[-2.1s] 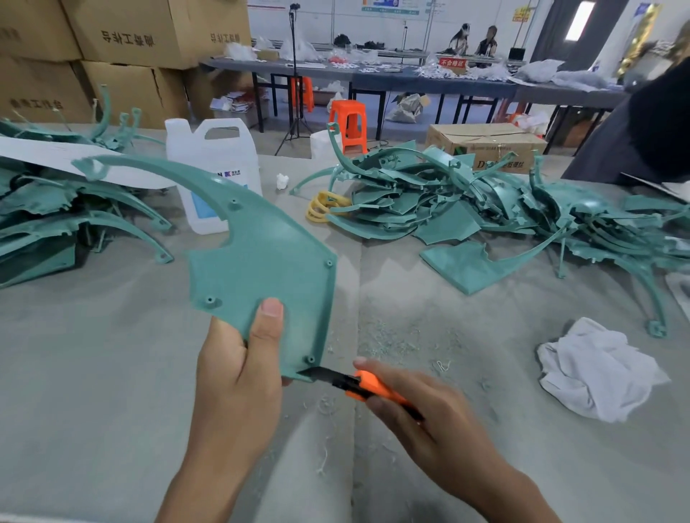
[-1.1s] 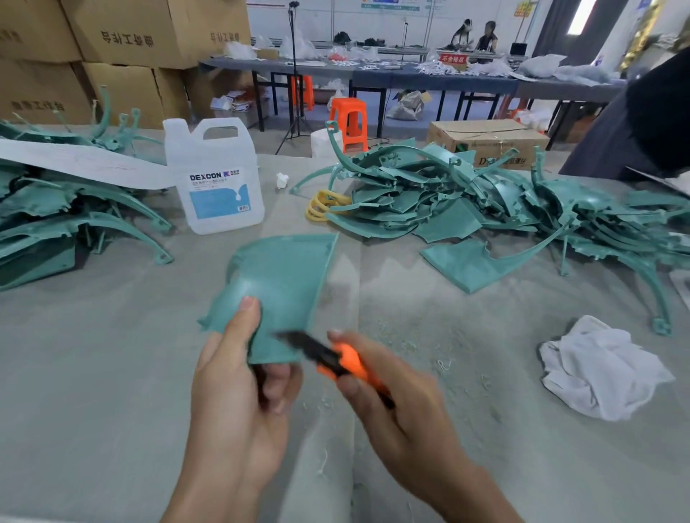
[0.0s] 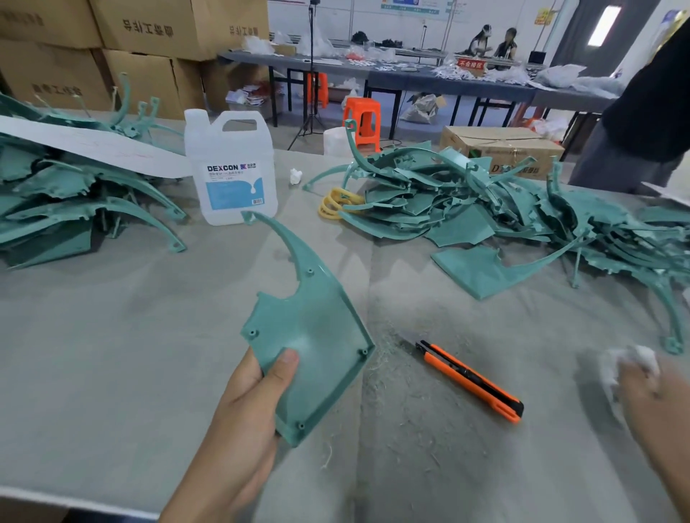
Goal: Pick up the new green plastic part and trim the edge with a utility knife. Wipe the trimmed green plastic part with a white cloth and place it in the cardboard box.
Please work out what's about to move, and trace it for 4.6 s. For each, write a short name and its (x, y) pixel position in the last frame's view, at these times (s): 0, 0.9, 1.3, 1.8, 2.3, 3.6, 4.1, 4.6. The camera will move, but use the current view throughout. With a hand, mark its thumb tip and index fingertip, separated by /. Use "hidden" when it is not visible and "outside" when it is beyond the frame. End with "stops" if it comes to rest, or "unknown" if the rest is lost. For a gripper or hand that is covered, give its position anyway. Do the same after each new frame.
green plastic part with curved arm: (310, 334) (341, 315) (332, 325) (336, 309) (325, 288) hidden (315, 297) (277, 295)
white cloth: (631, 377) (394, 276) (416, 315) (370, 380) (343, 348) (328, 305) (323, 374) (361, 357)
left hand: (294, 356)/(306, 324) (332, 326)/(351, 300) (294, 329)/(326, 312) (341, 329)/(310, 294) (252, 341)/(289, 333) unknown
right hand: (624, 363)/(620, 379) (397, 286)/(387, 271) (425, 298)/(409, 290) (346, 362)/(345, 348) (335, 314)/(335, 308) (336, 344)/(319, 323) (325, 359)/(304, 332) (347, 336)/(339, 339)

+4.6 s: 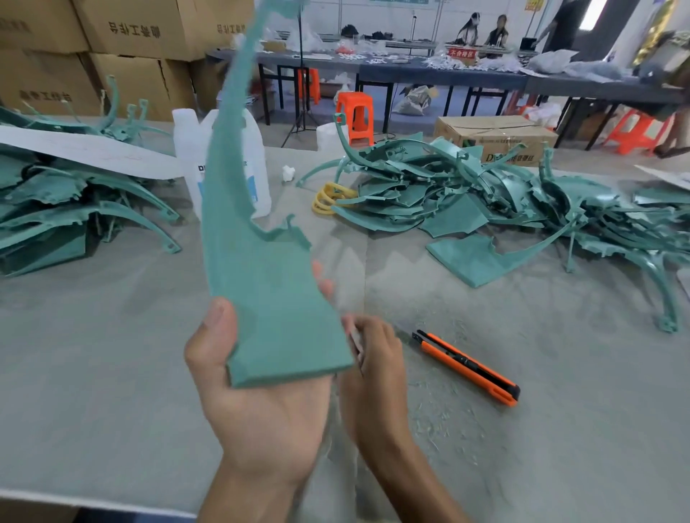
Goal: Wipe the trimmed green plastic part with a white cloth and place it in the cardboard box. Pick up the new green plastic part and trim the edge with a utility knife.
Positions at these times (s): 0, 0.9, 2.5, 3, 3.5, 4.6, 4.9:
green plastic part with curved arm: (264, 286) (298, 310) hidden outside hidden hidden hidden
green plastic part with curved arm: (479, 260) (479, 260) (479, 260) (479, 260) (479, 260) (429, 272) (376, 309)
white cloth: (356, 347) (408, 316) hidden hidden hidden (562, 340) (562, 340)
left hand: (379, 293)/(379, 247) (267, 329)/(290, 294) unknown
right hand: (342, 327)/(334, 330) (413, 284)/(410, 291) unknown

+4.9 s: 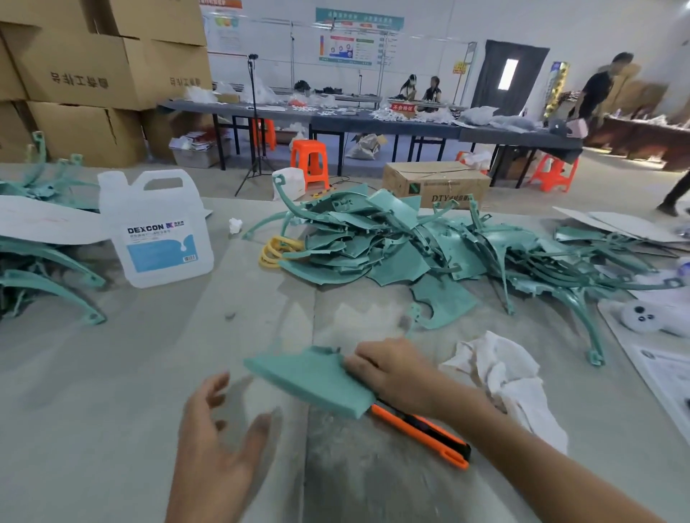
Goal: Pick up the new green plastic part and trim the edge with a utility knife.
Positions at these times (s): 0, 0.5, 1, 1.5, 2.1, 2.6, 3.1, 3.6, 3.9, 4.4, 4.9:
green plastic part with curved arm: (318, 380) (274, 435) (262, 444) (280, 414) (279, 388) (272, 393) (220, 433) (222, 426) (212, 458) (219, 442) (217, 431)
orange and black utility knife: (418, 431) (418, 431) (391, 417) (395, 423) (325, 457) (317, 401) (298, 330) (290, 341) (118, 453) (202, 407) (303, 331)
left hand: (269, 402)/(239, 376) (222, 445)/(243, 428) (286, 506)/(248, 417) (324, 451)/(274, 401) (270, 414)/(273, 382) (263, 415)/(283, 404) (216, 433)/(231, 428) (212, 433)/(233, 432) (215, 436)/(232, 444) (213, 442)/(230, 453) (210, 435)/(229, 438)
right hand: (344, 356)/(369, 377) (321, 391)/(320, 386) (405, 429)/(409, 415) (403, 443)/(403, 416) (338, 479)/(331, 428) (333, 414)/(322, 375) (310, 330)/(309, 332) (313, 342)/(310, 333) (212, 414)/(191, 387) (253, 371)/(244, 372) (306, 325)/(288, 318)

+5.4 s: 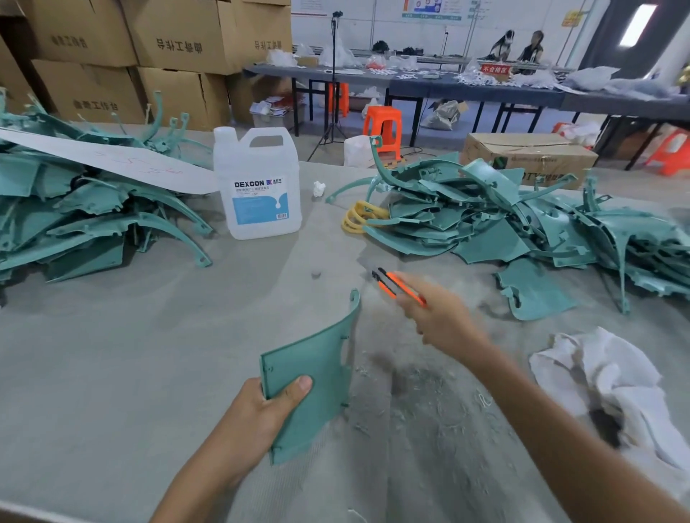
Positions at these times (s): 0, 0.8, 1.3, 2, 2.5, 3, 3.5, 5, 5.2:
green plastic part with curved arm: (313, 375) (308, 376) (309, 377) (283, 375) (301, 384) (283, 379) (331, 414) (333, 400) (332, 400)
orange and black utility knife: (399, 288) (359, 329) (375, 295) (394, 313) (460, 351) (403, 371) (367, 362) (383, 318) (394, 288)
left hand: (307, 379)/(322, 385) (308, 380)/(315, 379) (308, 377)/(315, 375) (299, 363)/(264, 328) (342, 336)/(322, 317) (281, 321)/(292, 344) (337, 390)/(309, 364) (360, 407)/(308, 353) (359, 409)/(307, 350)
right hand: (399, 295)/(387, 273) (372, 341)/(363, 305) (384, 297)/(372, 296) (404, 321)/(392, 305) (467, 361)/(457, 328) (418, 380)/(403, 345) (377, 373)/(362, 345) (406, 315)/(372, 295) (423, 299)/(391, 274)

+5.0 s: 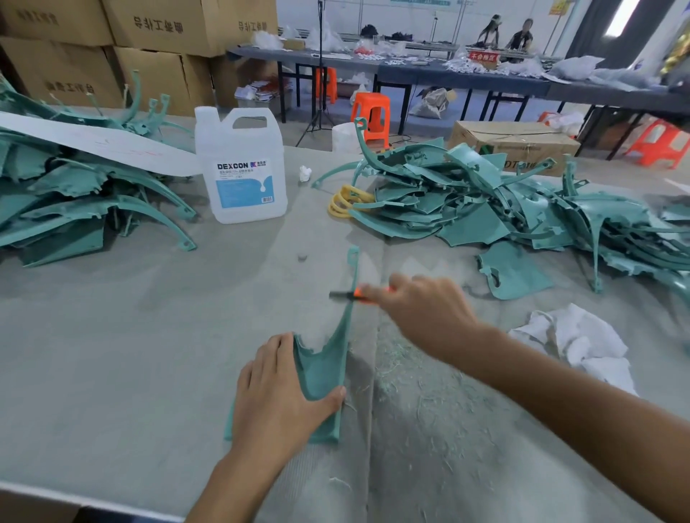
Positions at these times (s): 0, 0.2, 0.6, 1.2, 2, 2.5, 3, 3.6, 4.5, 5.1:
green plastic part with curved arm: (318, 375) (316, 375) (253, 380) (232, 337) (219, 344) (223, 371) (284, 369) (294, 377) (185, 376) (325, 352)
orange and black utility knife: (367, 295) (377, 267) (442, 315) (430, 352) (439, 363) (424, 339) (428, 314) (422, 315) (432, 312) (491, 329)
left hand: (344, 381)/(293, 331) (342, 383)/(292, 328) (354, 341)/(334, 307) (354, 335)/(358, 329) (351, 337)/(351, 334) (363, 334)/(348, 348) (361, 301)/(355, 323) (370, 300)/(355, 325) (369, 321)/(355, 346) (296, 338)/(269, 305)
right hand: (388, 292)/(356, 274) (405, 277)/(374, 253) (446, 330)/(443, 309) (426, 350)/(420, 315) (435, 355)/(423, 323) (423, 347)/(420, 309) (424, 336)/(421, 303) (410, 324)/(413, 303) (418, 307)/(418, 295) (457, 339)/(466, 351)

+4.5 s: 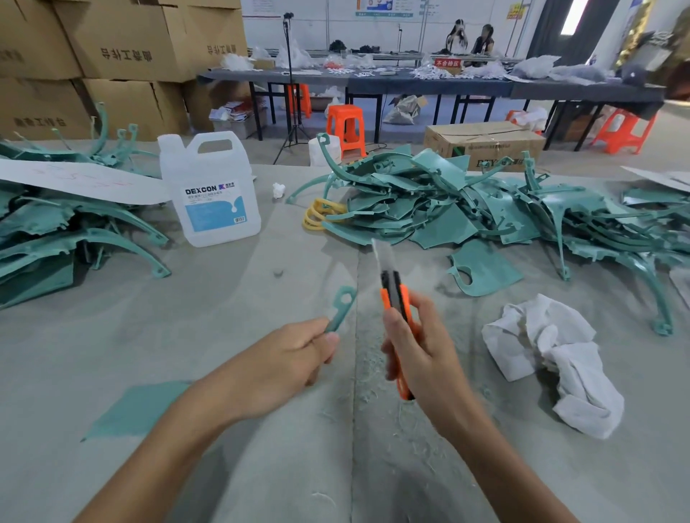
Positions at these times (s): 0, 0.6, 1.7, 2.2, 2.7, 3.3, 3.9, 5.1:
green plastic part with curved arm: (151, 408) (302, 367) (339, 374) (338, 378) (336, 382) (340, 379) (319, 353) (320, 353)
orange and black utility knife: (397, 318) (458, 328) (430, 349) (401, 354) (390, 366) (390, 329) (397, 365) (393, 383)
left hand: (338, 333)/(323, 359) (272, 356)/(246, 326) (353, 407)/(313, 326) (350, 411)/(315, 327) (351, 413)/(318, 328) (345, 408)/(331, 346) (352, 411)/(318, 382) (346, 404)/(317, 388)
right hand: (383, 315)/(383, 302) (426, 342)/(439, 352) (439, 366)/(429, 351) (409, 359)/(397, 349) (399, 370)/(391, 370) (390, 332)/(383, 328) (403, 375)/(401, 367) (400, 393)/(398, 380)

